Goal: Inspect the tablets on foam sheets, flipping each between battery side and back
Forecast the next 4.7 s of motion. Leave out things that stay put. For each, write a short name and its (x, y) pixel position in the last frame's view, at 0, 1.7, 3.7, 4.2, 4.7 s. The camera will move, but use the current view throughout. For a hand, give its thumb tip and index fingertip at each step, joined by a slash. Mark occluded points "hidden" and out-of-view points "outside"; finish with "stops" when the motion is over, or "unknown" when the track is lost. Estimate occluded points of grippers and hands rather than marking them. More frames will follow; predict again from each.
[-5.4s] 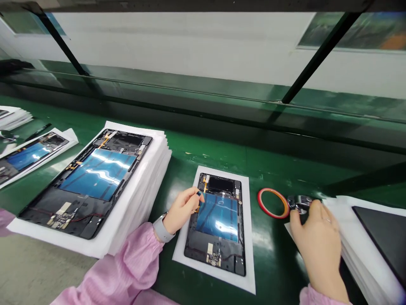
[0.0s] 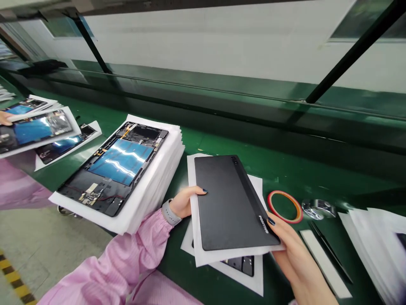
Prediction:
black tablet housing with blue inner panel: (230, 202) (233, 219) (235, 223) (228, 237) (226, 238)
white foam sheet: (227, 208) (232, 225) (238, 219) (233, 233) (230, 234)
left hand: (205, 193)/(211, 192) (204, 192)/(214, 198) (215, 214)/(223, 193) (215, 218)/(226, 204) (217, 218)/(227, 205)
right hand: (267, 219)/(259, 212) (270, 210)/(250, 210) unknown

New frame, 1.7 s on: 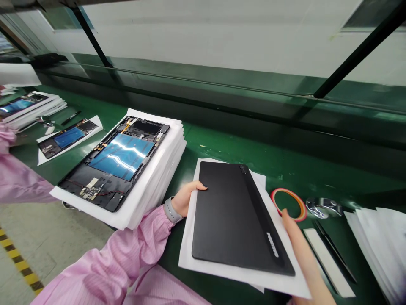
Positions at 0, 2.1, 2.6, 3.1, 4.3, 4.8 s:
black tablet housing with blue inner panel: (235, 217) (237, 222) (230, 235) (227, 236) (227, 221) (235, 201)
white foam sheet: (233, 223) (240, 217) (234, 231) (232, 232) (228, 218) (228, 206)
left hand: (206, 189)/(216, 196) (217, 212)/(225, 191) (216, 216)/(228, 202) (218, 216)/(229, 203) (208, 180)/(219, 186) (210, 176)/(216, 178)

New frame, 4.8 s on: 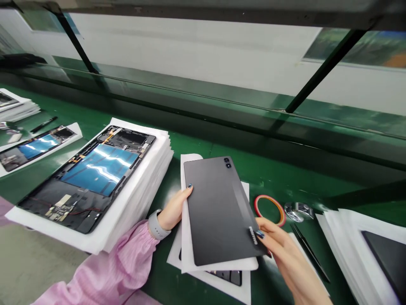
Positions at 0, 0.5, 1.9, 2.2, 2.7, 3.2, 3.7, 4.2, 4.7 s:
black tablet housing with blue inner panel: (221, 210) (258, 198) (210, 206) (215, 216) (224, 230) (228, 232) (227, 232) (234, 237) (235, 238)
white foam sheet: (214, 215) (210, 221) (205, 211) (211, 220) (225, 231) (229, 234) (228, 234) (235, 237) (236, 238)
left hand: (196, 186)/(203, 187) (195, 185)/(209, 189) (191, 183)/(205, 189) (192, 185)/(207, 192) (203, 203)/(214, 201) (204, 217)/(216, 194) (206, 216)/(215, 196) (199, 216)/(213, 207) (204, 223)/(210, 213)
right hand: (258, 229)/(253, 229) (263, 233)/(267, 209) (221, 250)/(218, 245) (258, 219)/(255, 210) (251, 219)/(250, 216) (254, 218)/(252, 213) (254, 218)/(252, 215) (257, 219)/(257, 211) (258, 219)/(258, 213)

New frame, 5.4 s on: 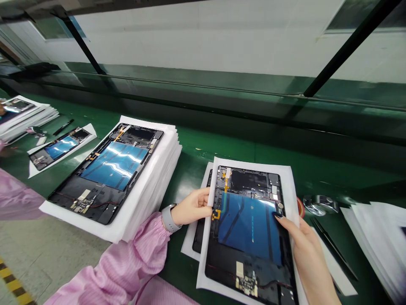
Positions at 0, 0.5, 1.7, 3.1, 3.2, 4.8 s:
black tablet housing with blue inner panel: (248, 233) (246, 233) (238, 231) (236, 232) (239, 234) (247, 194)
white foam sheet: (249, 233) (247, 233) (238, 231) (236, 230) (239, 232) (237, 193)
left hand: (212, 216)/(221, 205) (218, 213)/(225, 200) (212, 188)/(220, 187) unknown
right hand: (275, 213)/(274, 206) (274, 211)/(270, 207) (265, 213)/(261, 203) (272, 209)/(267, 209) (270, 209)/(265, 209) unknown

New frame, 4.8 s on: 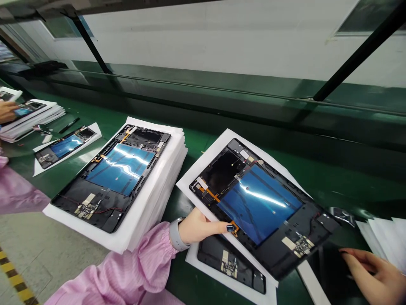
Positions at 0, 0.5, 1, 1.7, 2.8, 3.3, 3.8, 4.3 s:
black tablet housing with blue inner panel: (260, 205) (253, 202) (251, 202) (256, 201) (260, 206) (253, 202) (236, 234) (235, 246)
white foam sheet: (249, 203) (244, 202) (243, 202) (236, 194) (231, 199) (241, 199) (225, 233) (229, 237)
black tweezers: (339, 258) hidden hidden (250, 266) (241, 274) (285, 294) (325, 271) (346, 260)
left hand: (237, 229)/(239, 217) (234, 221)/(234, 214) (235, 225)/(233, 225) (241, 237)/(242, 236) (240, 238)/(241, 240) (235, 232)/(236, 230) (203, 202)/(208, 204) (205, 213)/(214, 217)

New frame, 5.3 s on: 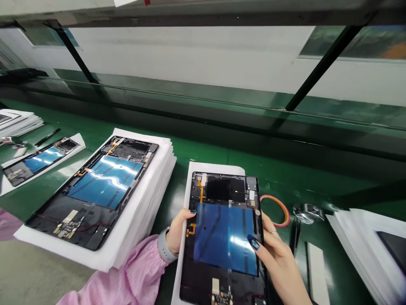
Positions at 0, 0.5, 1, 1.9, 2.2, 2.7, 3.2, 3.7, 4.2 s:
white foam sheet: (216, 236) (222, 234) (221, 235) (226, 239) (226, 239) (223, 238) stops
left hand: (195, 212)/(205, 218) (195, 213)/(208, 216) (197, 215)/(209, 219) (206, 212)/(215, 218) (207, 212)/(216, 219) (207, 210)/(215, 218) (202, 205)/(208, 212) (204, 198)/(213, 202) (202, 202)/(207, 191)
right hand: (250, 238)/(244, 236) (261, 240)/(256, 249) (258, 232)/(256, 230) (258, 229)/(257, 242) (259, 229)/(260, 244) (259, 223)/(265, 211) (254, 225)/(248, 215) (253, 224)/(247, 216) (250, 223)/(250, 213)

